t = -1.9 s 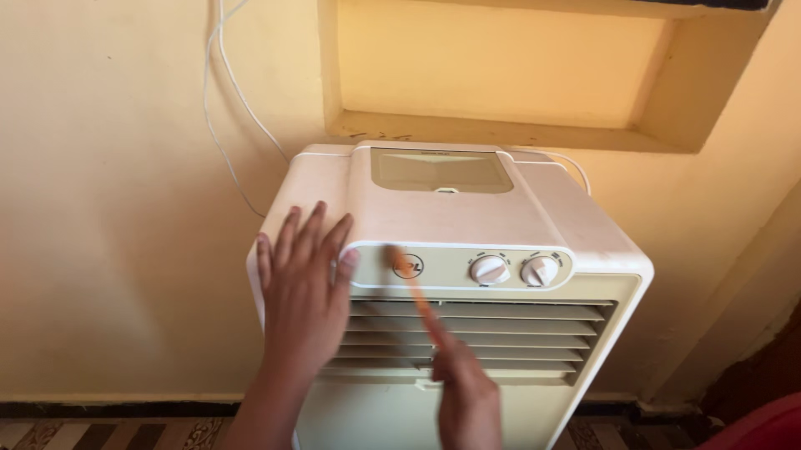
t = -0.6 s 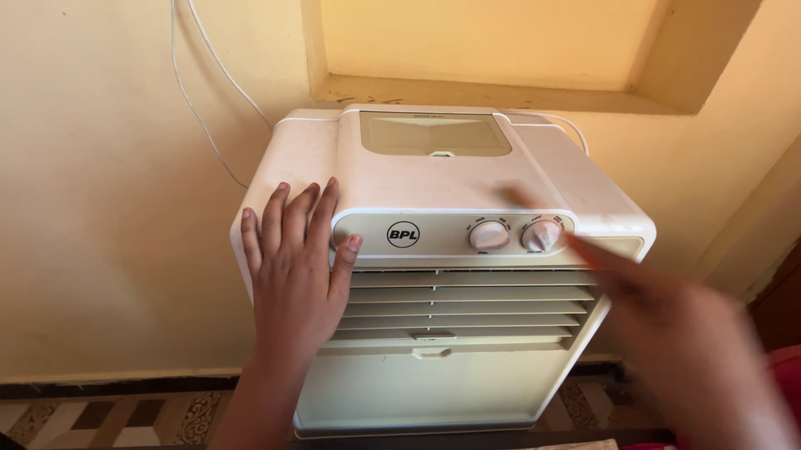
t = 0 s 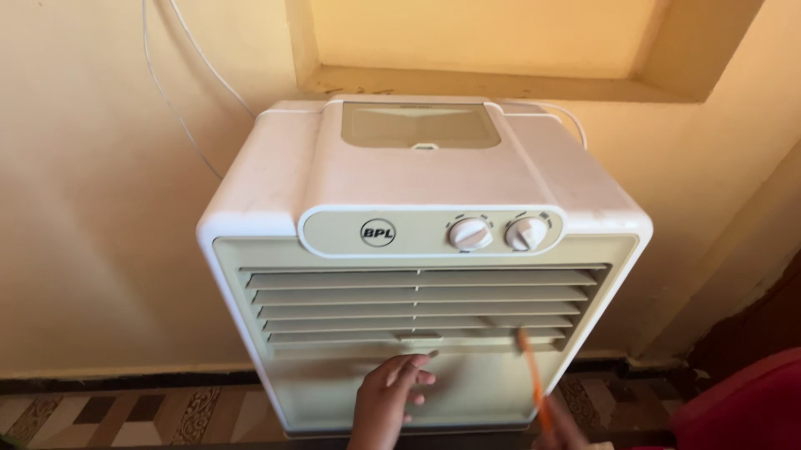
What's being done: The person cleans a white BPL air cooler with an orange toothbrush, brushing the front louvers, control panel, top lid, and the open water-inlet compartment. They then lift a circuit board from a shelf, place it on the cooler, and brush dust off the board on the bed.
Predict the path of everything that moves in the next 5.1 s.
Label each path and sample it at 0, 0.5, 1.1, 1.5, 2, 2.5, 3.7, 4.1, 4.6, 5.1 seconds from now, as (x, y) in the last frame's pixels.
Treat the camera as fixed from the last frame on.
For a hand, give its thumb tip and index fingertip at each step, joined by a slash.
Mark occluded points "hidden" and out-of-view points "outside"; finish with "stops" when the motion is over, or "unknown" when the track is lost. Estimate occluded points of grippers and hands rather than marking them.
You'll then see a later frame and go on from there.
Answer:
orange toothbrush: (537, 385) (526, 397) (497, 337) (482, 306) (469, 329) (418, 351) (393, 337) (384, 357) (554, 365) (416, 377)
left hand: (417, 358)/(427, 358) (420, 335)/(428, 340) (409, 342)/(415, 347) (416, 354)/(423, 358) (382, 314)/(383, 293) (362, 247)/(329, 180) (346, 238)/(334, 180) (341, 234)/(335, 182) (347, 233)/(338, 181) (342, 240)/(332, 183)
right hand: (547, 381)/(550, 351) (524, 385)/(527, 354) (524, 351)/(521, 321) (515, 340)/(504, 307) (510, 347)/(488, 326) (461, 365)/(435, 346) (440, 362)/(419, 349) (428, 380)/(406, 359) (582, 392)/(573, 364) (452, 398)/(438, 377)

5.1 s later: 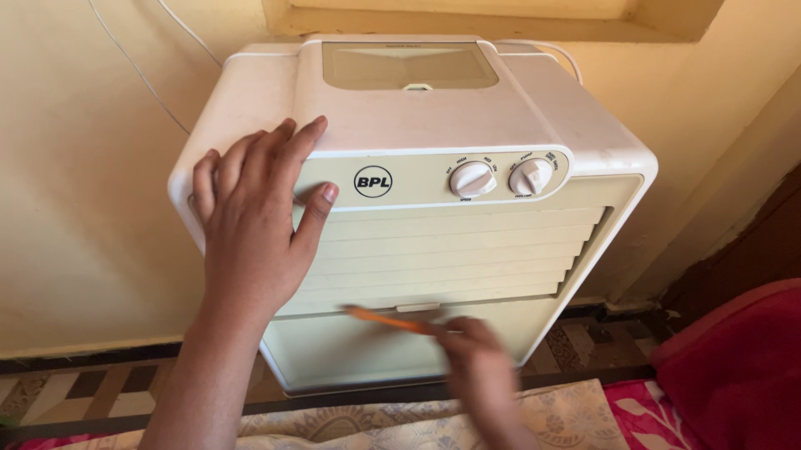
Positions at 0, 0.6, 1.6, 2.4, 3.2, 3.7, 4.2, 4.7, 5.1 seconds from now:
orange toothbrush: (408, 325) (400, 339) (328, 362) (387, 365) (407, 347) (453, 327) (461, 338) (483, 337) (580, 331)
left hand: (332, 187)/(317, 123) (332, 183)/(313, 122) (341, 181)/(320, 115) (338, 182)/(315, 118) (335, 184)/(315, 120) (334, 183)/(311, 119) (330, 185)/(307, 121) (328, 187)/(302, 123) (326, 187)/(298, 130)
right hand: (443, 342)/(429, 324) (433, 367)/(414, 338) (373, 364)/(344, 355) (424, 363)/(395, 354) (446, 342)/(422, 335) (490, 345)/(470, 323) (490, 359)/(474, 338) (522, 365)/(509, 342) (601, 350)/(595, 328)

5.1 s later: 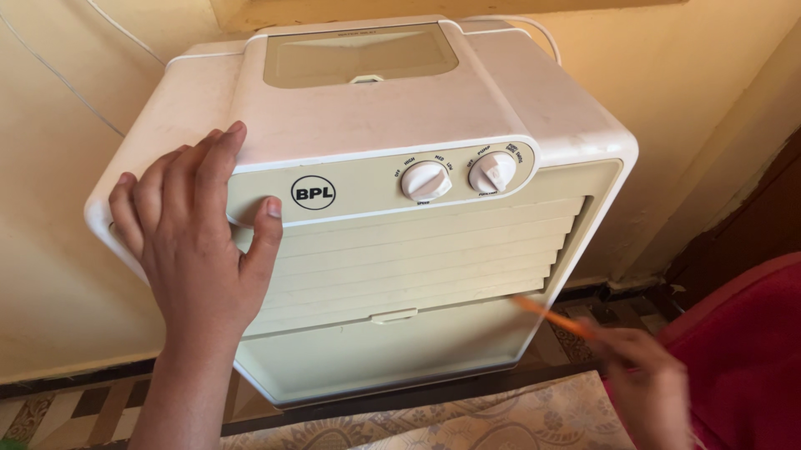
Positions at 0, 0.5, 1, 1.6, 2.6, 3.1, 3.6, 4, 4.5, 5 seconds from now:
orange toothbrush: (572, 325) (575, 322) (546, 338) (548, 342) (470, 347) (494, 357) (511, 354) (512, 354) (542, 321) (604, 328)
right hand: (595, 344)/(587, 322) (599, 343)/(585, 326) (584, 350)/(565, 329) (586, 357)/(567, 334) (502, 354)/(482, 342) (519, 353)/(504, 343) (540, 360)/(521, 343) (545, 356)/(527, 346) (561, 339)/(553, 316) (634, 346)/(625, 330)

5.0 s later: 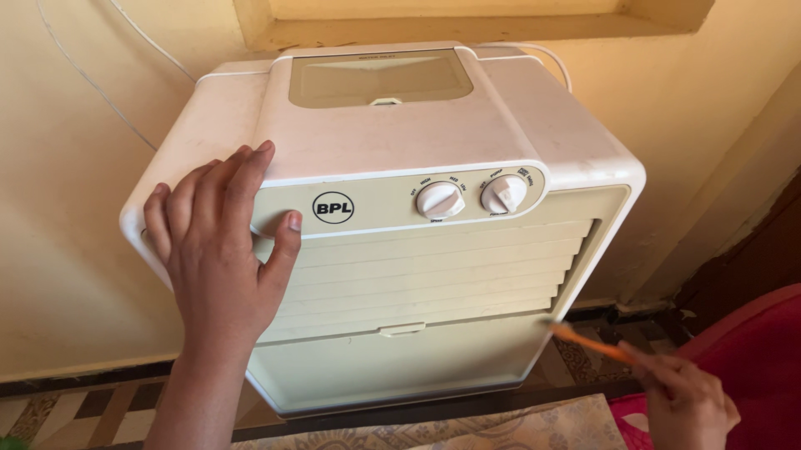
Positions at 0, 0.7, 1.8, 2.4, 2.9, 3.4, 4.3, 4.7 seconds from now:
orange toothbrush: (612, 351) (599, 273) (580, 271) (505, 279) (472, 302) (350, 263) (374, 266) (502, 304)
left hand: (297, 213)/(265, 148) (300, 212)/(270, 151) (311, 213)/(280, 148) (310, 214)/(279, 148) (312, 213)/(283, 148) (267, 227)/(247, 138) (284, 227)/(277, 150) (294, 219)/(277, 153)
right hand: (642, 370)/(633, 354) (582, 299)/(609, 262) (573, 306)/(585, 264) (507, 317)/(514, 267) (482, 332)/(478, 300) (379, 307)/(367, 272) (403, 310)/(390, 275) (491, 329)/(494, 302)

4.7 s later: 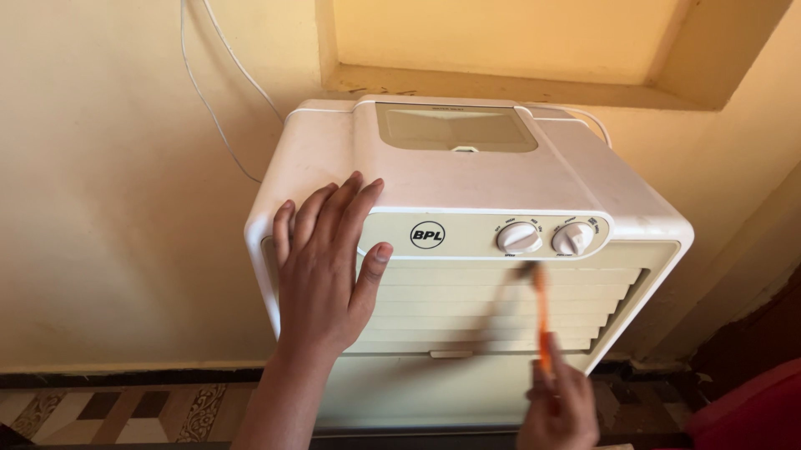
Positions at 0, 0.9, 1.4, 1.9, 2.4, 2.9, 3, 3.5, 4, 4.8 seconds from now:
orange toothbrush: (544, 340) (465, 331) (438, 325) (554, 316) (498, 306) (500, 314) (556, 324) (495, 317) (427, 332) (427, 337)
left hand: (389, 241)/(373, 184) (384, 238)/(366, 183) (390, 240)/(369, 181) (395, 234)/(374, 178) (402, 223)/(373, 174) (396, 225)/(370, 175) (392, 227)/(370, 177) (388, 229)/(365, 178) stops
right hand: (532, 363)/(538, 337) (483, 370)/(473, 341) (473, 359)/(458, 331) (574, 345)/(565, 320) (526, 318)/(506, 305) (537, 332)/(520, 318) (579, 339)/(568, 325) (533, 334)/(515, 317) (472, 356)/(444, 336) (467, 352)/(446, 341)

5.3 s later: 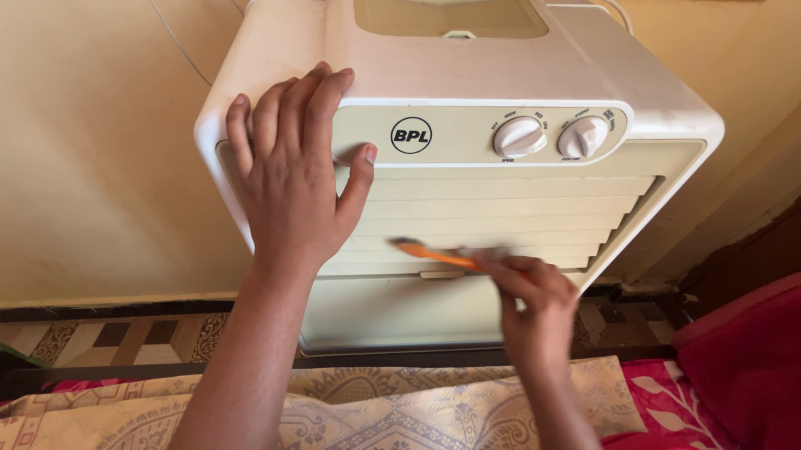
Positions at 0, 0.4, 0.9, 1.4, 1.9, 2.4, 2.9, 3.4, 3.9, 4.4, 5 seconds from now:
orange toothbrush: (458, 260) (559, 264) (443, 270) (535, 287) (481, 292) (505, 313) (509, 335) (521, 333) (520, 332) (524, 333) (511, 331)
left hand: (369, 146)/(341, 74) (373, 144)/(343, 75) (374, 147)/(346, 74) (376, 146)/(345, 73) (374, 147)/(346, 75) (369, 147)/(338, 69) (424, 298)/(434, 305) (435, 262)/(447, 286) (434, 256)/(446, 274) (436, 252)/(445, 267) (432, 255)/(449, 268)
right hand: (496, 269)/(479, 256) (589, 285)/(576, 266) (486, 281)/(470, 269) (559, 305)/(552, 290) (503, 317)/(496, 295) (497, 344)/(508, 314) (509, 361)/(522, 333) (522, 359)/(534, 335) (523, 359)/(532, 336) (525, 359)/(535, 336) (516, 354)/(525, 334)

